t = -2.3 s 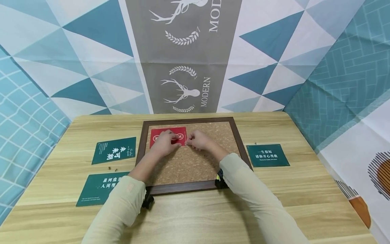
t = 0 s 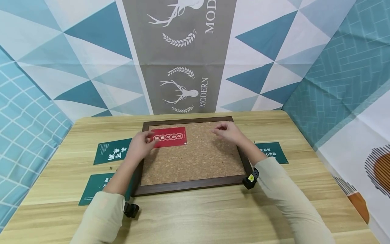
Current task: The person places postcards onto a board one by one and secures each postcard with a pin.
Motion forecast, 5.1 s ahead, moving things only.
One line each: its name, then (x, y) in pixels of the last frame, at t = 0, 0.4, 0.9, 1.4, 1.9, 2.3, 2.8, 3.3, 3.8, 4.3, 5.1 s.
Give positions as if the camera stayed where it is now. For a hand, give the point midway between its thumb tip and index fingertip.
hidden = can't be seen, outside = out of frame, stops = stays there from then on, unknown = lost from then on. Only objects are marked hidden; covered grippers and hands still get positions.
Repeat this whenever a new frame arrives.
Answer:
left hand: (150, 138) (143, 140) (138, 142) stops
right hand: (210, 131) (219, 131) (227, 131) (235, 132) (245, 133) (251, 135) (260, 136) (267, 139) (274, 142) (277, 144) (280, 141)

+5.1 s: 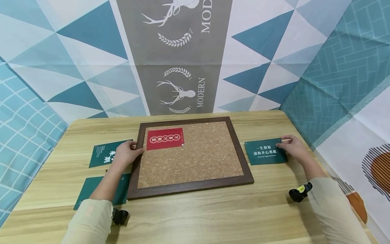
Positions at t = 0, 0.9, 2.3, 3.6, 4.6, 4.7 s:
green postcard with two lines of white text: (266, 151) (269, 145) (257, 139) (248, 134) (239, 133) (239, 133)
right hand: (277, 141) (281, 133) (270, 127) (261, 122) (252, 120) (251, 120)

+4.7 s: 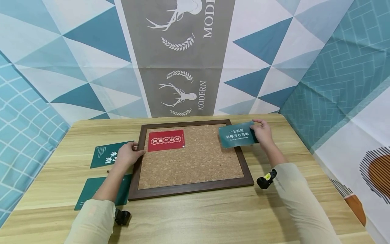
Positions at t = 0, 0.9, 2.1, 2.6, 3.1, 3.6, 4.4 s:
green postcard with two lines of white text: (239, 135) (233, 134) (224, 134) (221, 134) (217, 135) (214, 136) (211, 136)
right hand: (251, 123) (245, 122) (236, 123) (232, 123) (229, 123) (225, 124) (222, 124)

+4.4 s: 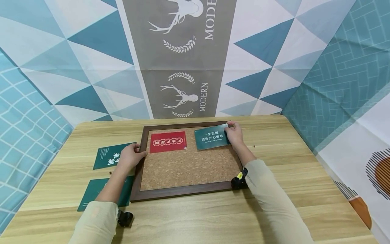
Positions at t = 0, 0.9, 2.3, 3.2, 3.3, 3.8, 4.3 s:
right hand: (224, 125) (221, 126) (218, 130) (218, 131) (218, 131) (221, 130) (233, 128)

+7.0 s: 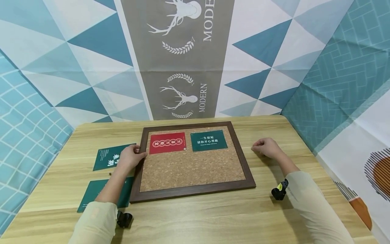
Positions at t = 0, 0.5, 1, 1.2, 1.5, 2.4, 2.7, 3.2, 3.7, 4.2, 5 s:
small metal push pin: (252, 148) (248, 144) (244, 142) (242, 141) (238, 142) (231, 140) (230, 140) (228, 140) (227, 140) (226, 142) (226, 146)
left hand: (137, 151) (138, 150) (142, 143) (147, 142) (152, 141) (172, 139) (177, 139) (187, 139) (195, 142) (201, 143) (207, 145)
right hand: (251, 148) (248, 145) (243, 143) (241, 142) (238, 142) (230, 141) (228, 140) (226, 142) (225, 142) (224, 143) (224, 145)

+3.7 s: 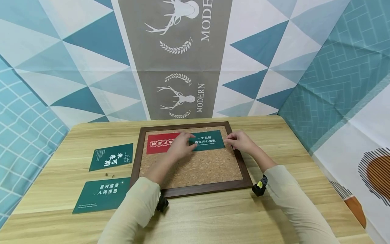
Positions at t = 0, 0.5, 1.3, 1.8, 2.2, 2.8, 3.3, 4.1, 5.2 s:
left hand: (192, 142) (199, 143) (204, 145) stops

